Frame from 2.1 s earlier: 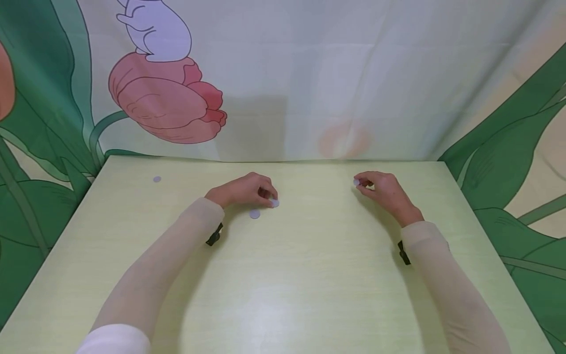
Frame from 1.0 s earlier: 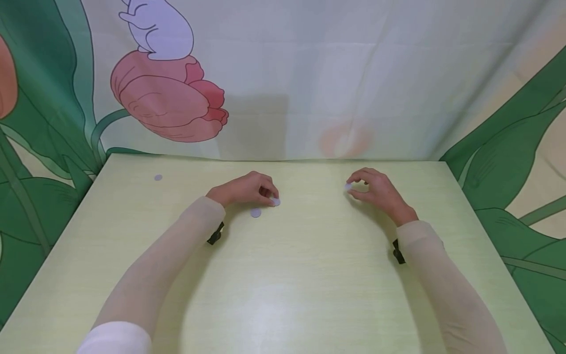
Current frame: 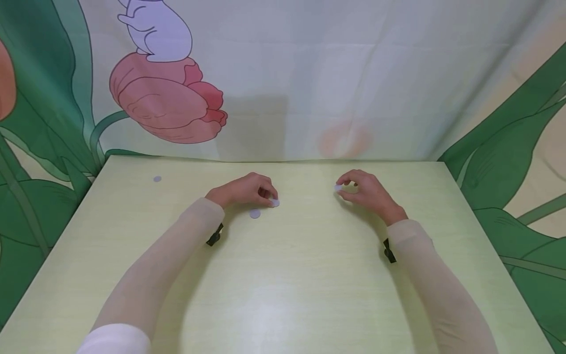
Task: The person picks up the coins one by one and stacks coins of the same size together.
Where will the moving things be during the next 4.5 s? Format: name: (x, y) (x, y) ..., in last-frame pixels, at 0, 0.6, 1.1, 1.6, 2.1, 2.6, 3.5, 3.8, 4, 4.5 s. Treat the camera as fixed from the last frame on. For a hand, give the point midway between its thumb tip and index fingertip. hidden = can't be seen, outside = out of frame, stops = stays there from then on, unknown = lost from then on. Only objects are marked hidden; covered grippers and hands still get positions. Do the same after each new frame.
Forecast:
small silver coin: (338, 188) (332, 188) (324, 191) (310, 199) (298, 201) (294, 202) stops
right hand: (326, 188) (320, 188) (313, 190) (301, 198) (290, 199) (288, 200) stops

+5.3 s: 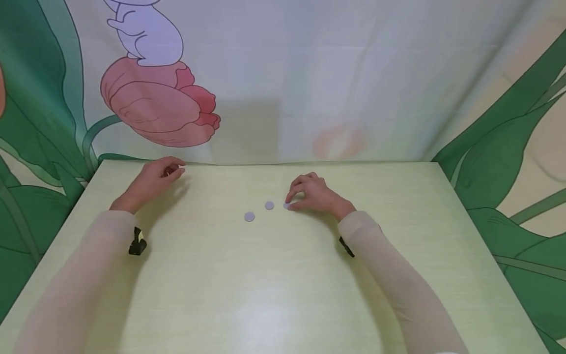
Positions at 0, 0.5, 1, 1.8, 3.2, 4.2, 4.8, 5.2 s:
left hand: (191, 169) (167, 172) (161, 177) (161, 181) (162, 182) (163, 182) (164, 184) (168, 179)

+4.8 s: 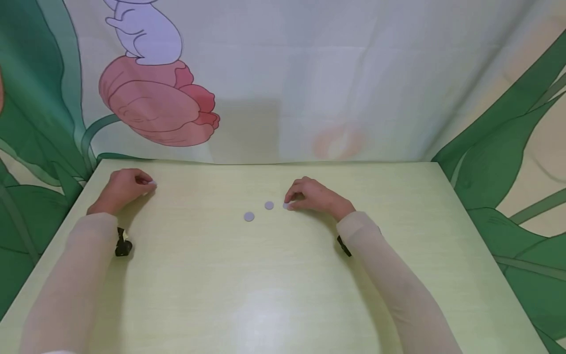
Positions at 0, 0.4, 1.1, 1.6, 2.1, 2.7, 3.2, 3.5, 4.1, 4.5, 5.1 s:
small silver coin: (153, 183) (156, 177) (166, 176) (171, 178) (172, 178) (175, 178) (180, 175) (186, 177) (200, 179) (207, 181) (216, 181)
left hand: (163, 184) (167, 179) (177, 178) (180, 178) (181, 179) (182, 178) (187, 178) (192, 179) (206, 180) (213, 181) (220, 180)

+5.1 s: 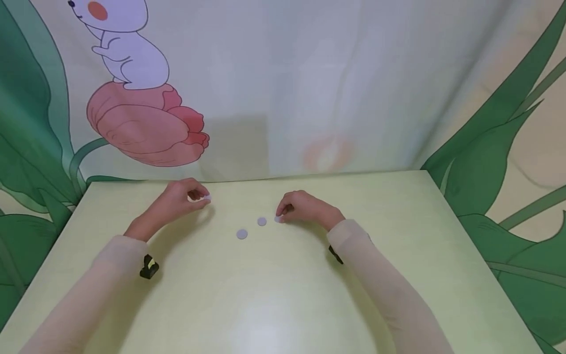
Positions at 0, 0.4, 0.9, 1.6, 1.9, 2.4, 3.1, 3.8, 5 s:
small silver coin: (208, 198) (218, 201) (227, 201) (234, 203) (238, 205) (243, 206) (248, 203) (259, 204) (271, 208)
left hand: (212, 196) (219, 201) (228, 201) (234, 203) (237, 205) (241, 205) (246, 204) (256, 205) (266, 207)

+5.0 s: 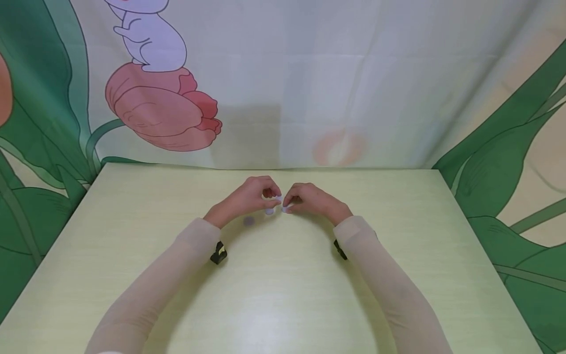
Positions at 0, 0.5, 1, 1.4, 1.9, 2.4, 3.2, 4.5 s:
small silver coin: (279, 199) (280, 200) (279, 200) (280, 203) (281, 204) (282, 206) (283, 208) (285, 209)

